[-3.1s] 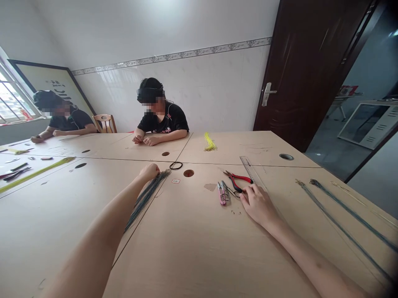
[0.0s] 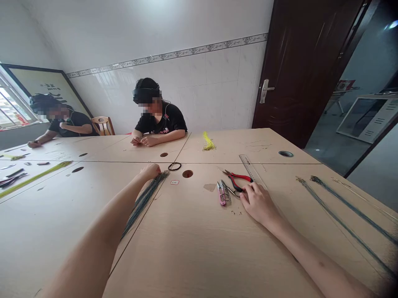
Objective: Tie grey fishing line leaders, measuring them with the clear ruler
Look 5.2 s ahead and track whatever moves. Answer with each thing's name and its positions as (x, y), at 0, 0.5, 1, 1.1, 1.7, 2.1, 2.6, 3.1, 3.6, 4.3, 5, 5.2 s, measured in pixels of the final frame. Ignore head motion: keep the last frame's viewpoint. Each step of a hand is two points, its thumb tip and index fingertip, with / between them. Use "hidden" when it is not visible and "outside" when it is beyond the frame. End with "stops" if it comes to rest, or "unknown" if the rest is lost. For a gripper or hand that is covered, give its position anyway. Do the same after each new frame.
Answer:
grey fishing line leader with hook: hidden (154, 167) (145, 164) (144, 166) (137, 166) (106, 126) outside (335, 214) hidden hidden hidden hidden
left hand: (162, 169)/(162, 167) (157, 164)/(156, 164) (150, 158)/(149, 158) (150, 160)/(148, 160) (148, 155)/(146, 155) (115, 114)/(112, 113) unknown
right hand: (240, 192)/(243, 190) (240, 193)/(243, 190) (240, 193)/(244, 191) (240, 193)/(244, 190) (241, 194)/(244, 190) (241, 194)/(244, 190) (240, 195)/(242, 190) (300, 157)/(280, 165) unknown

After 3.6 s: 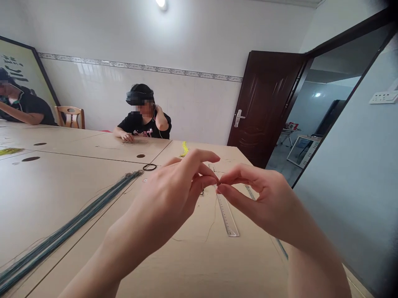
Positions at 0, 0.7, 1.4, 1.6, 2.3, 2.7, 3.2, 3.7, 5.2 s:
grey fishing line leader with hook: (218, 185) (226, 182) (223, 193) (225, 193) (230, 190) (230, 192) (230, 190) (233, 192) (238, 185)
left hand: (203, 177)/(216, 163) (215, 180)/(222, 184) (215, 182)/(213, 203) (217, 185)/(212, 206) (218, 187)/(215, 200) (217, 184)/(217, 200) (224, 186)/(218, 206) (229, 188)/(220, 208) (228, 188)/(234, 201)
right hand: (218, 185)/(216, 191) (230, 181)/(228, 195) (230, 193)/(222, 201) (229, 192)/(224, 196) (233, 195)/(232, 200) (231, 191)/(233, 200) (232, 185)/(227, 195) (233, 184)/(229, 200) (241, 191)/(242, 194)

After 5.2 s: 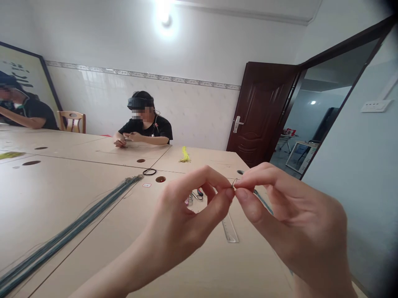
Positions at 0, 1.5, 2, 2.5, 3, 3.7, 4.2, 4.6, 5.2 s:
grey fishing line leader with hook: (234, 188) (243, 214) (243, 215) (241, 217) (236, 202) (240, 203) (240, 203) (236, 200) (232, 203)
left hand: (226, 190)/(231, 202) (244, 215)/(235, 232) (246, 217)/(236, 233) (248, 224)/(233, 234) (241, 204)/(235, 219) (245, 211)/(243, 228) (239, 204)/(233, 222) (234, 199)/(230, 218) (225, 206)/(226, 219)
right hand: (237, 193)/(238, 196) (243, 213)/(250, 219) (246, 208)/(252, 221) (241, 216)/(250, 223) (238, 209)/(249, 220) (243, 200)/(238, 199) (240, 192)/(242, 204) (238, 196)/(239, 207) (235, 204)/(237, 208)

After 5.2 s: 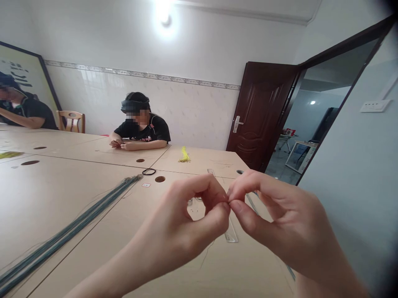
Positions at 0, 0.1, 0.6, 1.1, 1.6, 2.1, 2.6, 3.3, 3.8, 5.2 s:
grey fishing line leader with hook: (229, 203) (230, 203) (230, 205) (234, 197) (233, 196) (229, 194) (227, 188) (232, 195) (235, 198) (232, 196)
left hand: (222, 206)/(223, 219) (222, 206)/(225, 220) (226, 210)/(225, 225) (234, 204)/(236, 218) (230, 199)/(229, 214) (220, 199)/(223, 212) (211, 192)/(217, 203) (221, 198)/(226, 212) (220, 204)/(227, 216) (215, 201)/(222, 214)
right hand: (232, 204)/(234, 208) (232, 207)/(236, 210) (236, 199)/(224, 194) (236, 194)/(237, 205) (234, 187)/(234, 194) (233, 191)/(231, 194) (233, 193)/(234, 199) (230, 197)/(237, 204) (235, 200)/(239, 205) (233, 187)/(235, 200)

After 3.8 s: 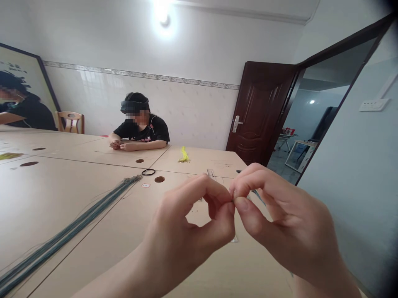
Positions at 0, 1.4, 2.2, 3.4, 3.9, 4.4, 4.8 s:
grey fishing line leader with hook: (234, 198) (231, 196) (303, 223) (298, 227) (291, 220) (284, 212) (284, 212)
left hand: (219, 204)/(226, 216) (214, 201)/(221, 213) outside unknown
right hand: (234, 200)/(238, 205) (232, 187)/(234, 200) (292, 150)/(290, 157) (263, 186)/(265, 186) (240, 181)/(240, 181) (186, 204)/(187, 201) (187, 203)/(188, 201)

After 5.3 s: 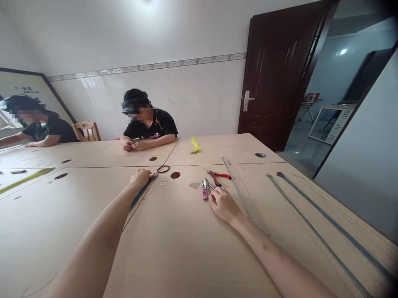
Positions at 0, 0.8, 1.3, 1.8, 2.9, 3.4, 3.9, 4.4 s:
grey fishing line leader with hook: hidden hidden (146, 179) (144, 177) (112, 132) (116, 43) (263, 169) (267, 212)
right hand: (207, 196)/(209, 196) (207, 196)/(209, 197) (208, 196)/(209, 197) (207, 196)/(210, 197) (209, 202)/(210, 203) (208, 209)/(208, 215) (259, 155)/(248, 163) (269, 216)/(255, 217)

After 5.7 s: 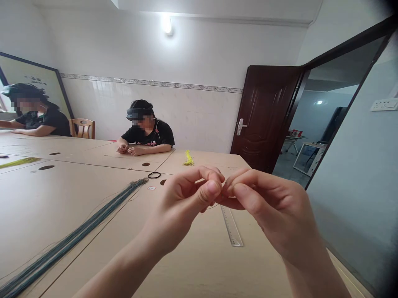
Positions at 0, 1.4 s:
grey fishing line leader with hook: (225, 185) (233, 189)
left hand: (223, 180)/(224, 196) (223, 178)/(236, 182)
right hand: (233, 184)/(227, 200) (229, 193)/(232, 200)

